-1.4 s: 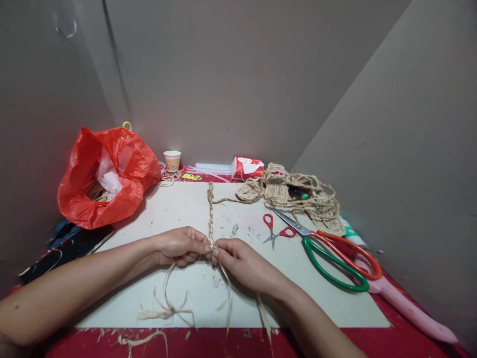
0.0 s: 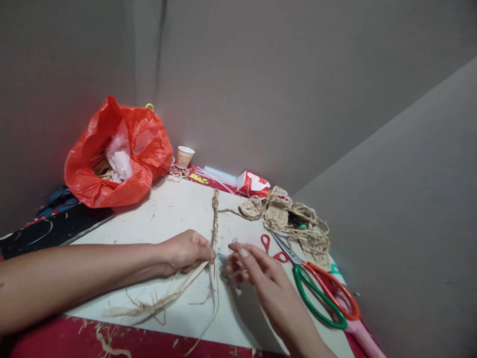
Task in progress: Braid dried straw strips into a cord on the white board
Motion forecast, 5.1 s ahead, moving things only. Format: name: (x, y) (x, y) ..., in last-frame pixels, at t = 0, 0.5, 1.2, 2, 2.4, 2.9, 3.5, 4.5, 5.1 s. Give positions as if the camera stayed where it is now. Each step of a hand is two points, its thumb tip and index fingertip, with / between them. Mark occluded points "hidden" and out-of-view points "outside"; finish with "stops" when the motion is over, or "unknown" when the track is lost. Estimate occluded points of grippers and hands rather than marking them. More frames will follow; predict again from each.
left hand: (221, 256)/(211, 262) (220, 258)/(216, 268) (216, 254)/(215, 266) (216, 241)/(217, 254) (220, 245)/(218, 256) (211, 254)/(210, 259) (212, 280)/(223, 267) (215, 256)/(212, 269) (224, 251)/(214, 259)
right hand: (234, 253)/(227, 256) (216, 248)/(223, 273) (218, 250)/(214, 269) (220, 250)/(216, 270) (219, 250)/(215, 270) (217, 251)/(210, 266) (225, 249)/(222, 268) (217, 251)/(222, 274) (220, 252)/(219, 270)

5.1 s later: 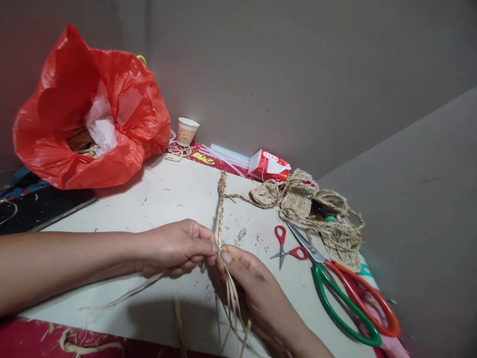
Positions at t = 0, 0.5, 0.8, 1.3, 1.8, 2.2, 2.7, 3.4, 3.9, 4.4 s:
left hand: (226, 249)/(212, 258) (223, 257)/(214, 270) (215, 258)/(208, 269) (222, 258)/(213, 269) (226, 253)/(213, 266) (226, 259)/(211, 271) (212, 254)/(201, 269) (194, 355)/outside (217, 256)/(214, 272) (222, 262)/(213, 276)
right hand: (221, 249)/(219, 270) (214, 263)/(216, 279) (217, 265)/(222, 284) (216, 278)/(211, 291) (266, 267)/(246, 281) (214, 252)/(221, 283) (217, 247)/(227, 279) (220, 248)/(220, 271) (218, 251)/(218, 273) (215, 261)/(215, 281)

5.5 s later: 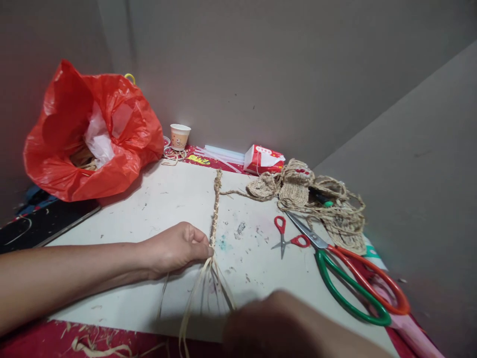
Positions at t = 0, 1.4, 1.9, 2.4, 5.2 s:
braided straw cord: (215, 219) (219, 225) (222, 231) (222, 228) hidden
thin curled straw scrap: (101, 350) (101, 350) (127, 346) (56, 321) (56, 321)
left hand: (215, 257)/(202, 260) (146, 226)/(142, 237) outside (70, 302)/(83, 293) (106, 222)/(104, 229)
right hand: (233, 356)/outside (214, 245)/(232, 263) (214, 254)/(231, 267) (214, 254)/(229, 266) unknown

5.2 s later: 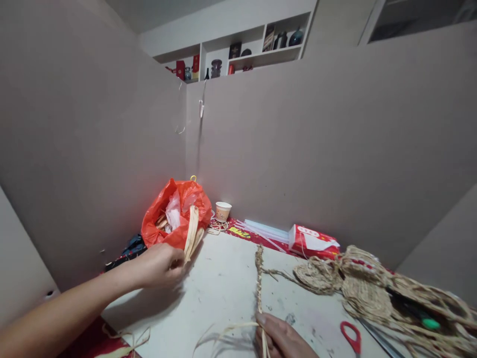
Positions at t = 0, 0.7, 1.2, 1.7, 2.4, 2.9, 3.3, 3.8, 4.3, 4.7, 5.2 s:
bunch of dried straw strips: (192, 236) (183, 255) (179, 250) (175, 261) (182, 239) stops
wide dried straw strip: hidden hidden hidden (206, 250) (206, 250) (206, 250) (209, 249) (223, 275) (239, 305) (242, 328) (253, 327)
left hand: (181, 263)/(179, 268) (194, 234)/(186, 236) (202, 233)/(195, 233) (201, 243)/(197, 248) (173, 208)/(176, 207) (188, 220)/(189, 220) (209, 252)/(209, 255) (234, 275)/(229, 276) (252, 300)/(251, 305) (257, 313)/(255, 318) (263, 313)/(254, 315)

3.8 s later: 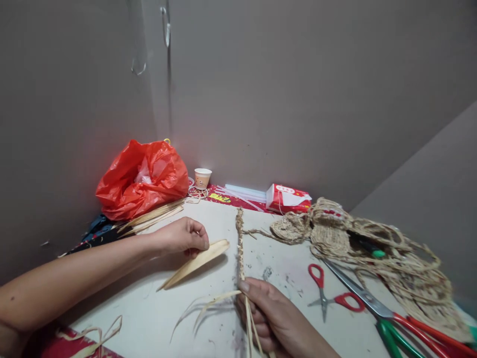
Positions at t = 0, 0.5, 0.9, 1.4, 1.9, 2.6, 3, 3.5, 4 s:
wide dried straw strip: (196, 264) (217, 293) (222, 319) (236, 321) (256, 339) (242, 353) (230, 335) (201, 313) hidden
left hand: (213, 248)/(207, 248) (232, 270)/(231, 274) (237, 283)/(235, 287) (245, 287)/(234, 288) unknown

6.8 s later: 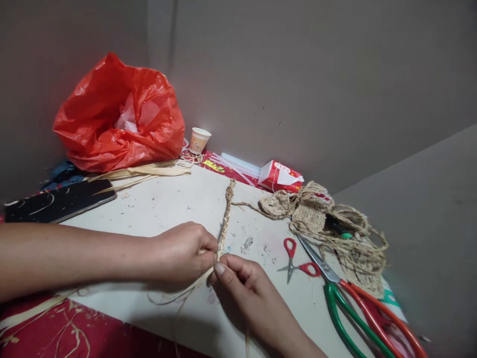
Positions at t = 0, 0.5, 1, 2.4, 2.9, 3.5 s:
left hand: (212, 259)/(205, 273) (211, 273)/(206, 288) (214, 288)/(218, 285) (215, 269)/(207, 276) (222, 272)/(213, 284) (224, 265)/(215, 276)
right hand: (215, 262)/(219, 285) (213, 260)/(224, 289) (213, 263)/(219, 288) (222, 269)/(232, 294) (208, 284)/(208, 305) (256, 259)/(251, 278)

